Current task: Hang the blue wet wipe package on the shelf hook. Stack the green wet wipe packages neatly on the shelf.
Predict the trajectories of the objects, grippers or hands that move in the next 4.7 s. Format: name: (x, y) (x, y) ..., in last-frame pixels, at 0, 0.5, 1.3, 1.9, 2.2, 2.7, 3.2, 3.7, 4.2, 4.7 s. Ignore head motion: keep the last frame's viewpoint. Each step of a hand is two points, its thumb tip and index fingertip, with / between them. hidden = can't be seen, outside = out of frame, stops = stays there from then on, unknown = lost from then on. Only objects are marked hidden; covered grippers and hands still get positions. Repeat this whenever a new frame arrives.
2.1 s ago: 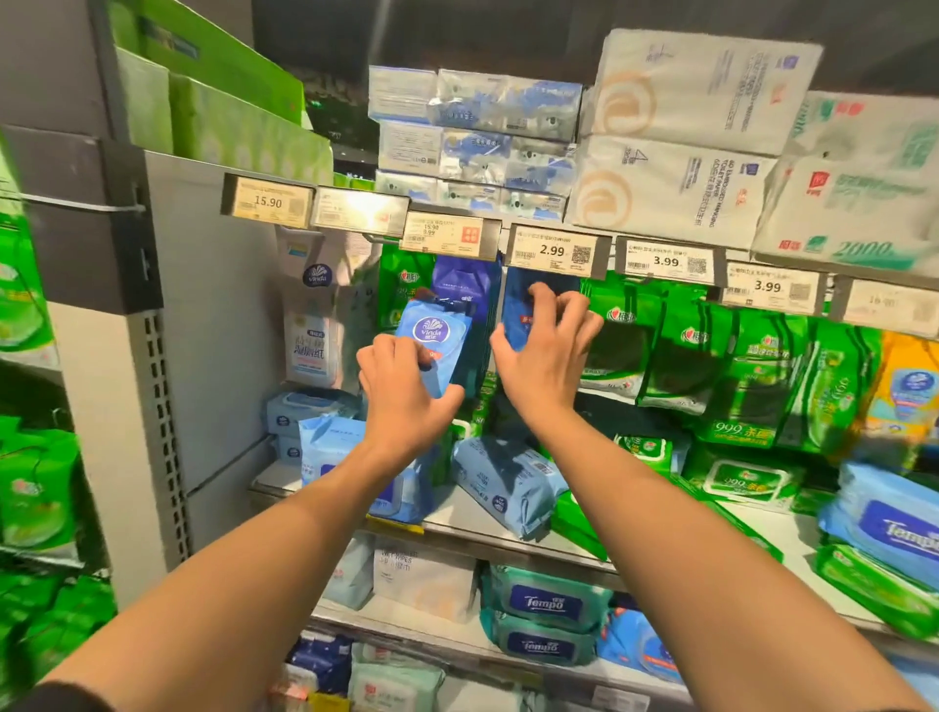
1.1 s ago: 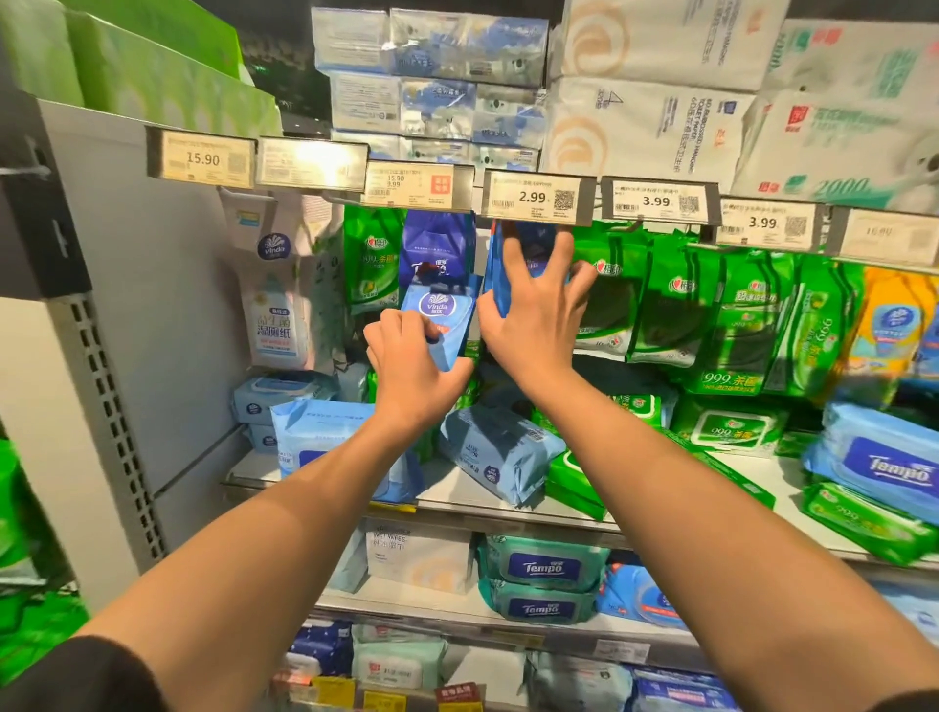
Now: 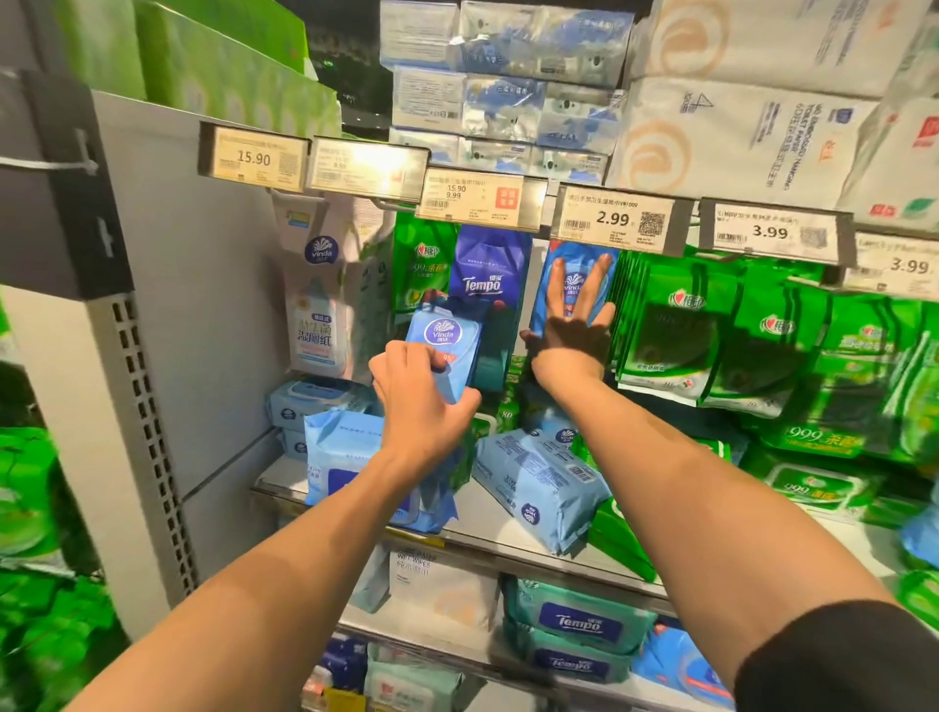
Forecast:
blue Vinda wet wipe pack: (443, 345) (493, 329) (596, 298) (607, 306) (591, 299) (578, 300) stops
large green wet wipe pack: (828, 578) (828, 578) (828, 578) (828, 578) (828, 578) (828, 578) (828, 578) (828, 578) (851, 580) (913, 583)
small green wet wipe pack: (701, 466) (701, 466) (701, 466) (701, 466) (701, 466) (701, 466) (701, 466) (701, 466) (723, 481) (741, 484)
left hand: (466, 387)/(440, 370) (514, 378)/(490, 355) (615, 351)/(584, 322) (629, 355)/(612, 301) (611, 351)/(590, 310) (591, 365)/(584, 297) (594, 445)/(567, 375) (690, 506)/(656, 449) (748, 530)/(691, 442) (775, 502)/(704, 447)
right hand: (521, 331)/(560, 258) (510, 421)/(529, 346) (604, 488)/(616, 413) (660, 505)/(679, 430) (676, 517)/(698, 445) (701, 525)/(741, 460) (697, 536)/(759, 478) (723, 558)/(789, 489) (765, 589)/(799, 501) (848, 609)/(859, 502)

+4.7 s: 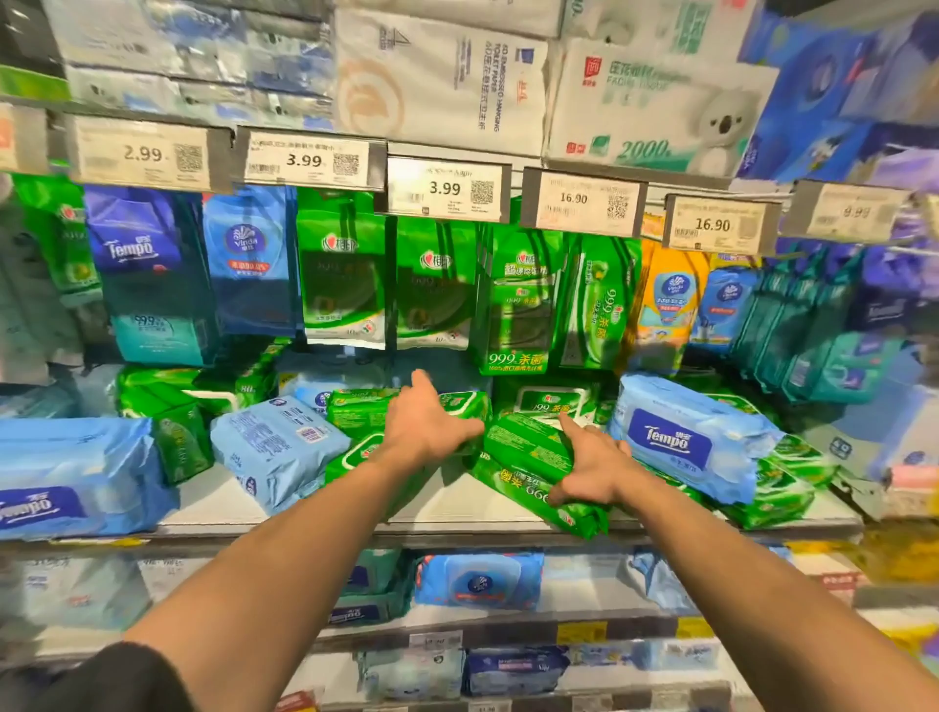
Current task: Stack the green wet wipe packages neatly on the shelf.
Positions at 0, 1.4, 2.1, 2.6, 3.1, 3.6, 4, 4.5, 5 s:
large green wet wipe pack: (540, 470) (532, 467) (543, 474) (544, 430) (530, 427) (557, 418) (550, 418) (549, 416) (589, 412)
small green wet wipe pack: (452, 414) (419, 421) (426, 423) stops
light blue Tempo wipe pack: (690, 436) (690, 436) (690, 436) (690, 436) (690, 436) (690, 436) (690, 436) (690, 436) (718, 427)
left hand: (478, 424)/(428, 385) (439, 444)/(412, 395) (442, 446)/(414, 395) (441, 446)/(414, 393) (438, 445)/(414, 395) (437, 441)/(414, 392) (432, 440)/(417, 391) (430, 444)/(406, 389) (433, 452)/(404, 393)
right hand: (541, 501)/(563, 408) (519, 489)/(526, 420) (531, 493)/(538, 413) (542, 464)/(534, 399) (543, 462)/(534, 413) (569, 444)/(559, 382) (546, 442)/(539, 383) (546, 441)/(540, 383) (602, 409)/(615, 404)

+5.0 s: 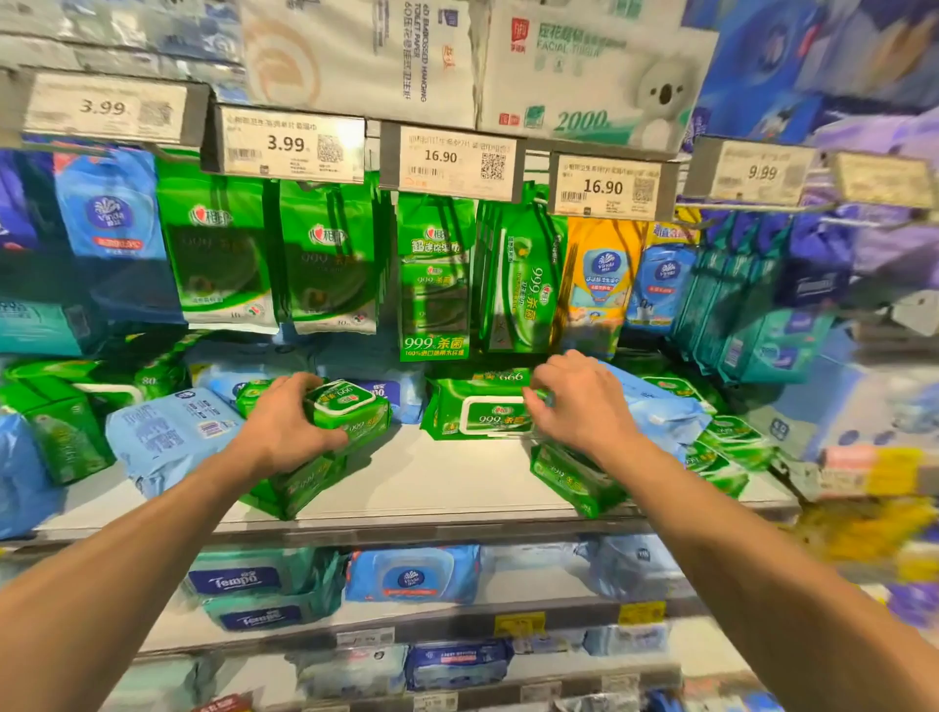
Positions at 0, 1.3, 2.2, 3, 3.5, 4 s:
small green wet wipe pack: (348, 413) (267, 440) (325, 423) (531, 397) (610, 419) (589, 441)
light blue Tempo wipe pack: (653, 411) (421, 444) (410, 430) (399, 427) stops
left hand: (346, 444)/(320, 382) (252, 484)/(225, 402) (316, 456)/(304, 378) (526, 423)/(504, 361) (611, 442)/(584, 378) (593, 461)/(560, 400)
right hand: (525, 394)/(538, 389) (422, 489)/(412, 392) (420, 466)/(425, 369) (568, 497)/(578, 437) (669, 450)/(684, 402) (635, 426)/(659, 390)

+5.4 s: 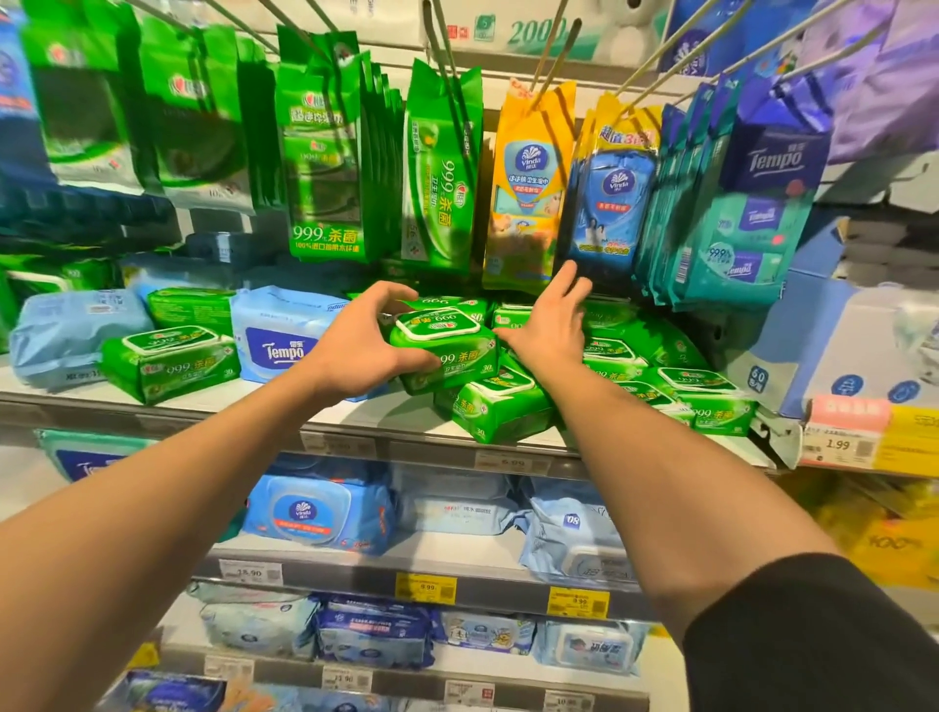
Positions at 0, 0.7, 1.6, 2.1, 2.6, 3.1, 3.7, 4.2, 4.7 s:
small green wet wipe pack: (443, 348) (444, 347) (451, 339) (452, 340) (454, 338) (482, 324) (444, 323) (430, 315) (444, 322)
small green wet wipe pack: (541, 363) (541, 363) (541, 363) (541, 363) (541, 363) (541, 363) (527, 356) (522, 349) (523, 359)
left hand: (438, 362)/(418, 298) (439, 359)/(419, 298) (448, 351)/(427, 295) (448, 353)/(427, 299) (450, 352)/(428, 295) (478, 338)/(457, 277) (436, 339)/(418, 276) (421, 335)/(404, 270) (437, 340)/(419, 280)
right hand: (497, 332)/(568, 269) (544, 328)/(553, 322) (515, 326)/(563, 303) (503, 355)/(509, 311) (487, 348)/(502, 319) (550, 355)/(566, 301) (514, 373)/(548, 362) (538, 354)/(531, 324) (537, 382)/(521, 333)

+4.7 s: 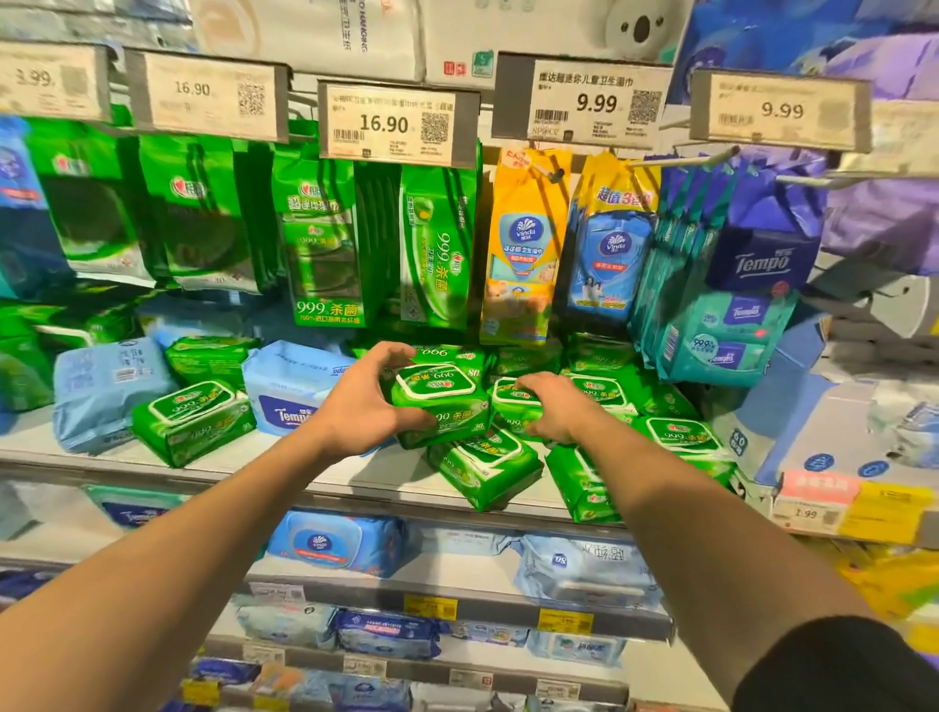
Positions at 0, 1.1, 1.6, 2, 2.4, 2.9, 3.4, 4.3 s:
small green wet wipe pack: (440, 401) (454, 396) (433, 392) (443, 378) (439, 382) (441, 383) (449, 380) (488, 417)
small green wet wipe pack: (519, 402) (524, 408) (511, 412) (520, 403) (514, 400) (514, 391) (514, 383) (535, 397)
small green wet wipe pack: (584, 482) (584, 482) (584, 482) (584, 482) (584, 482) (584, 482) (584, 482) (605, 479)
left hand: (433, 422)/(417, 357) (446, 415)/(432, 351) (426, 416)/(411, 351) (437, 398)/(421, 333) (429, 401)/(417, 337) (433, 405)/(419, 340) (442, 400)/(428, 335) (484, 433)/(470, 373)
right hand: (530, 431)/(518, 378) (530, 390)/(540, 389) (538, 442)/(489, 387) (515, 450)/(523, 392) (502, 436)/(521, 384) (511, 417)/(511, 368) (511, 423)/(499, 361) (576, 513)/(584, 430)

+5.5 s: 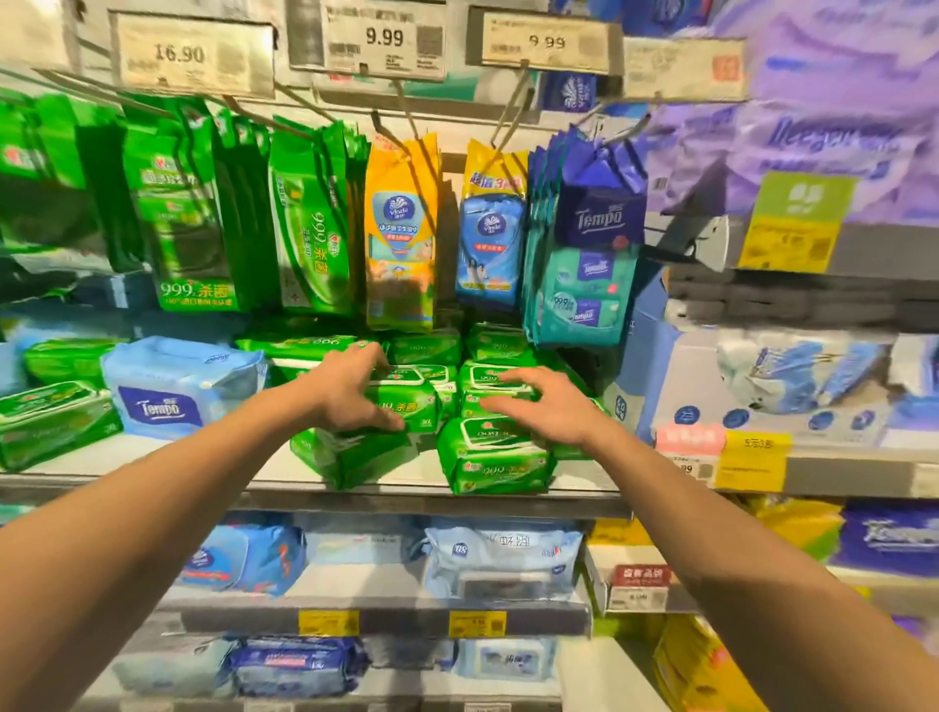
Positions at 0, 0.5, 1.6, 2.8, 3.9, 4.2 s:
small green wet wipe pack: (398, 401) (398, 397) (400, 397) (400, 392) (411, 382) (432, 367)
small green wet wipe pack: (494, 386) (494, 386) (486, 368) (486, 360) (500, 359) (500, 359)
left hand: (407, 425)/(385, 363) (408, 424)/(383, 364) (405, 423)/(380, 359) (408, 417)/(390, 352) (415, 407)/(401, 344) (443, 390)/(425, 329)
right hand: (480, 409)/(497, 379) (525, 393)/(552, 390) (503, 394)/(489, 337) (504, 384)/(495, 337) (464, 410)/(483, 424) (466, 413)/(483, 427)

